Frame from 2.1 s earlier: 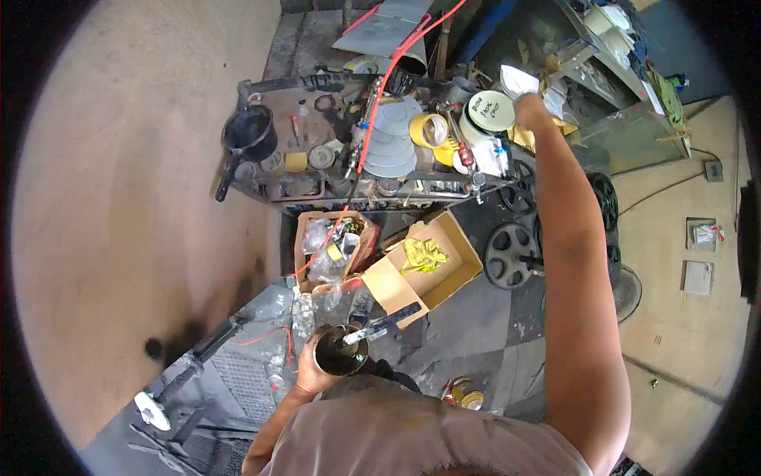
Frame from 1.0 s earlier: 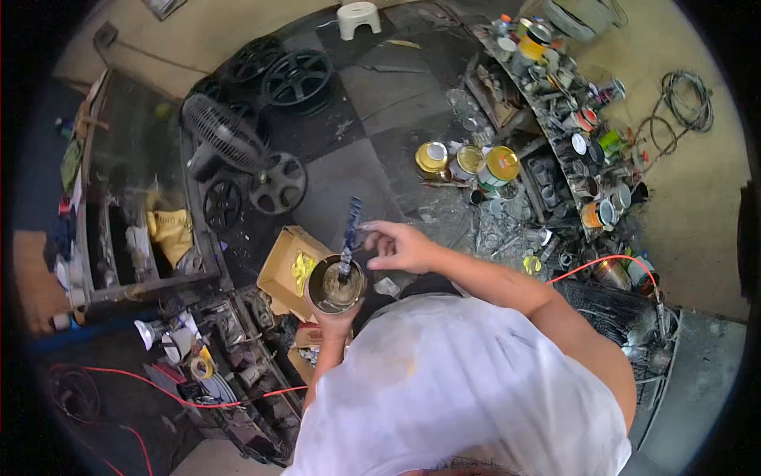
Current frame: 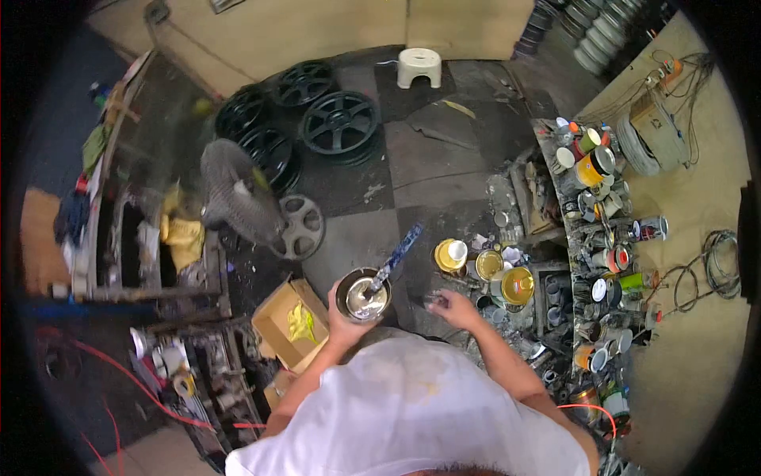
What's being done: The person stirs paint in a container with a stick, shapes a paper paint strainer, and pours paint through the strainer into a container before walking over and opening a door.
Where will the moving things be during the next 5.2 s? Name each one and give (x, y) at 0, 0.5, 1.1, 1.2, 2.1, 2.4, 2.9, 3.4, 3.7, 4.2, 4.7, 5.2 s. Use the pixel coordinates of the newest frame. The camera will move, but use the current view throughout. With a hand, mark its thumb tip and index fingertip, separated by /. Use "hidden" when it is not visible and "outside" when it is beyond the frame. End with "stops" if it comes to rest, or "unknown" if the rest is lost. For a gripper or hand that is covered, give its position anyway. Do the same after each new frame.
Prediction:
open metal mixing can: (363, 296) (302, 194) (313, 176) (325, 162) (429, 22) (422, 15) outside outside outside (450, 0) (490, 27) (487, 33)
blue paint-stained stir stick: (396, 257) (338, 169) (344, 146) (355, 136) (452, 12) (442, 6) outside outside outside (470, 6) (519, 30) (521, 36)
beige door with metal knob: (466, 26) (466, 26) (466, 26) (466, 26) (466, 26) (466, 26) (466, 26) (466, 26) (466, 26) (466, 26) (515, 11) outside
left hand: (383, 319)/(348, 282) (317, 215)/(291, 175) (330, 198)/(302, 159) (337, 185)/(311, 147) (442, 34)/(415, 15) (432, 23)/(410, 9) outside outside outside (450, 9)/outside (483, 31)/(490, 23) (477, 34)/(484, 32)
right hand: (430, 309)/(434, 297) (423, 225)/(434, 223) (438, 218)/(448, 217) (451, 221)/(459, 226) (507, 120)/(509, 124) (495, 119)/(496, 125) (480, 48)/(481, 53) (474, 59)/(474, 61) (476, 69)/(476, 74) (485, 75)/(486, 85) (491, 193)/(491, 196) (491, 200)/(487, 209)

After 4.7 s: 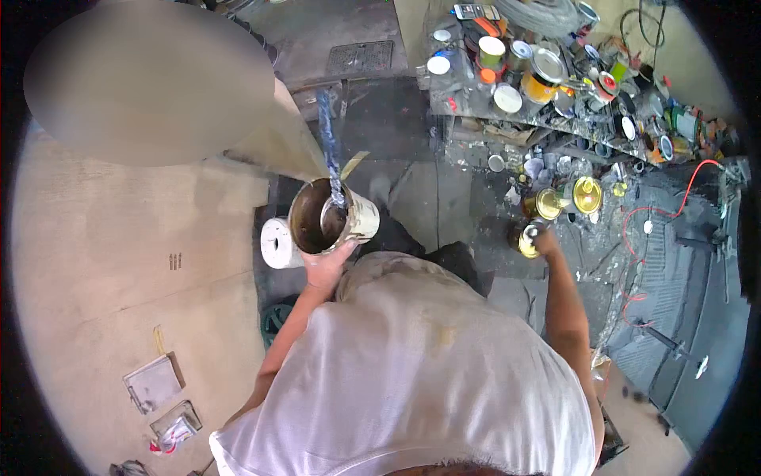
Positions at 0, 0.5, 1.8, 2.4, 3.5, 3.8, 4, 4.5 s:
open metal mixing can: (332, 218) (359, 240) (564, 289) (609, 276) (662, 273) (654, 280) (645, 290) (641, 280)
blue paint-stained stir stick: (331, 149) (368, 169) (603, 292) (634, 280) (670, 237) (666, 246) (659, 255) (647, 241)
beige door with metal knob: (279, 145) (257, 89) outside stops
left hand: (352, 244)/(317, 210) (367, 264)/(356, 242) (549, 318)/(570, 261) (598, 302)/(613, 251) (665, 292)/(658, 262) (656, 295)/(650, 272) (647, 304)/(641, 282) (645, 288)/(636, 275)
right hand: (531, 236)/(530, 232) (543, 246)/(544, 247) (521, 358)/(521, 356) (574, 322)/(576, 319) (669, 250)/(668, 247) (662, 278)/(662, 273) (664, 279)/(665, 273) (689, 213)/(691, 205)

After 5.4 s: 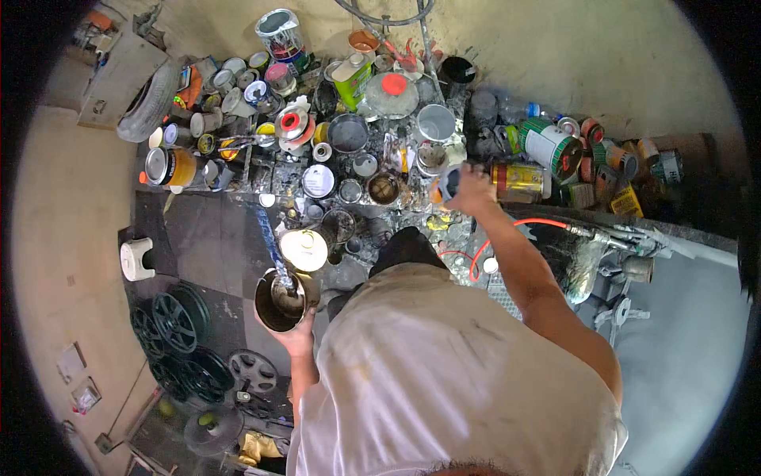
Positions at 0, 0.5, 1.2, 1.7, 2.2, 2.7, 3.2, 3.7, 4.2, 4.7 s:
open metal mixing can: (284, 299) (288, 302) (295, 298) (298, 294) (299, 309) (315, 288) (418, 233) (427, 193) (423, 184) (423, 184)
blue paint-stained stir stick: (272, 245) (276, 246) (289, 241) (291, 238) (291, 255) (324, 234) (457, 217) (463, 187) stops
orange can with plastic cup on top: (449, 186) (476, 112) (459, 103) stops
small silver tin: (432, 158) (432, 158) (432, 158) (427, 160) (383, 144) (378, 138) stops
left hand: (313, 308)/(260, 296) (318, 310)/(264, 301) (327, 306)/(269, 296) (329, 301)/(272, 292) (330, 315)/(276, 307) (346, 299)/(292, 284) (420, 254)/(411, 210) (405, 254)/(390, 226) (313, 303)/(300, 299) (303, 261)/(307, 253)
right hand: (449, 207)/(471, 164) (474, 126)/(497, 96) (456, 123)/(466, 93) (416, 180)/(447, 153) (378, 163)/(399, 133) (384, 166)/(406, 133) (439, 239)/(438, 240) (441, 200)/(445, 200) (423, 226)/(426, 222) (451, 359)/(458, 353)

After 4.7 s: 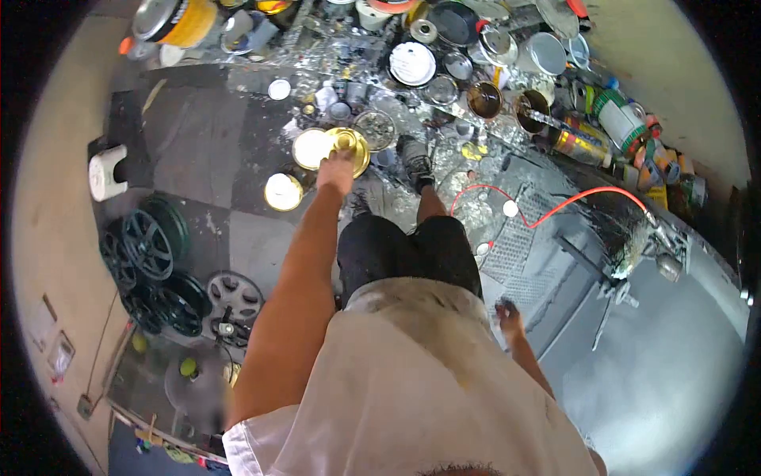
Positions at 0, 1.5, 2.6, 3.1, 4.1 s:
green and white can with gold lid: (346, 152) (549, 220) (590, 285) (595, 279) (598, 278)
left hand: (344, 168)/(348, 158) (594, 225)/(585, 212) (616, 266)/(608, 251) (619, 258)/(607, 243) (616, 253)/(609, 247)
right hand: (496, 308)/(500, 302) (570, 253)/(553, 243) (602, 328)/(599, 321) (611, 325)/(610, 317) (615, 324)/(613, 319)

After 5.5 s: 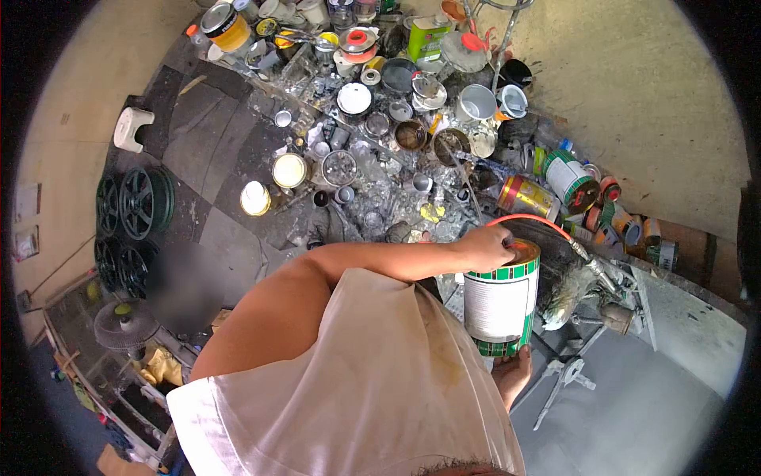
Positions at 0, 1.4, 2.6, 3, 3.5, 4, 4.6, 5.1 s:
right hand: (525, 347)/(521, 341) (523, 346)/(517, 336) (521, 344)/(517, 337) (520, 343)/(517, 337) (519, 344)/(516, 333) (514, 341)/(511, 333) (507, 336)/(505, 330) (507, 330)/(503, 324)

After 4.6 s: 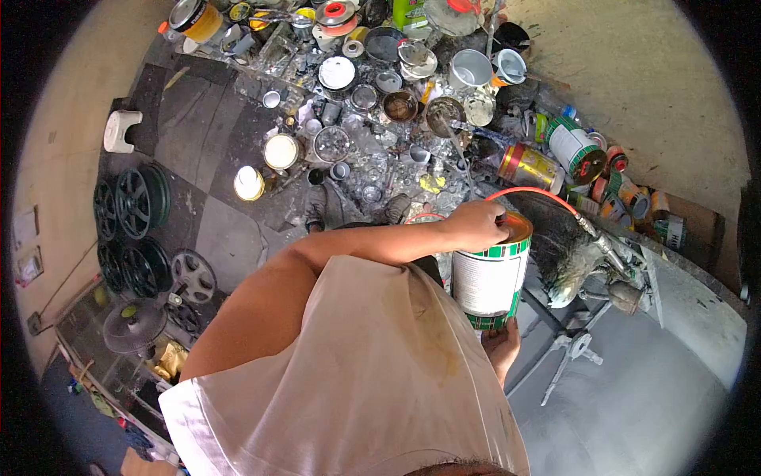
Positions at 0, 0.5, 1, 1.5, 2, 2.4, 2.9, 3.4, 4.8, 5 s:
blue paint-stained stir stick: (483, 133) (483, 133) (483, 133) (483, 133) (483, 133) (483, 133) (483, 133) (481, 132) (467, 118) (466, 114)
green and white can with gold lid: (490, 270) (488, 266) (491, 262) (489, 238) (363, 178) (305, 146) (289, 147) stops
left hand: (508, 234)/(495, 225) (507, 234)/(495, 223) (518, 241)/(508, 228) (519, 265)/(501, 250) (381, 188)/(371, 182) (310, 149)/(305, 145) (289, 150)/(288, 149) (300, 200)/(297, 194) (327, 258)/(326, 258) (324, 262)/(323, 262)
right hand: (510, 319)/(508, 313) (510, 313)/(506, 306) (514, 309)/(512, 300) (502, 270)/(478, 256) (453, 288)/(447, 289) (408, 301)/(413, 298) (415, 235)/(430, 224) (480, 125)/(476, 134) (461, 118)/(465, 115) (462, 115)/(466, 112)

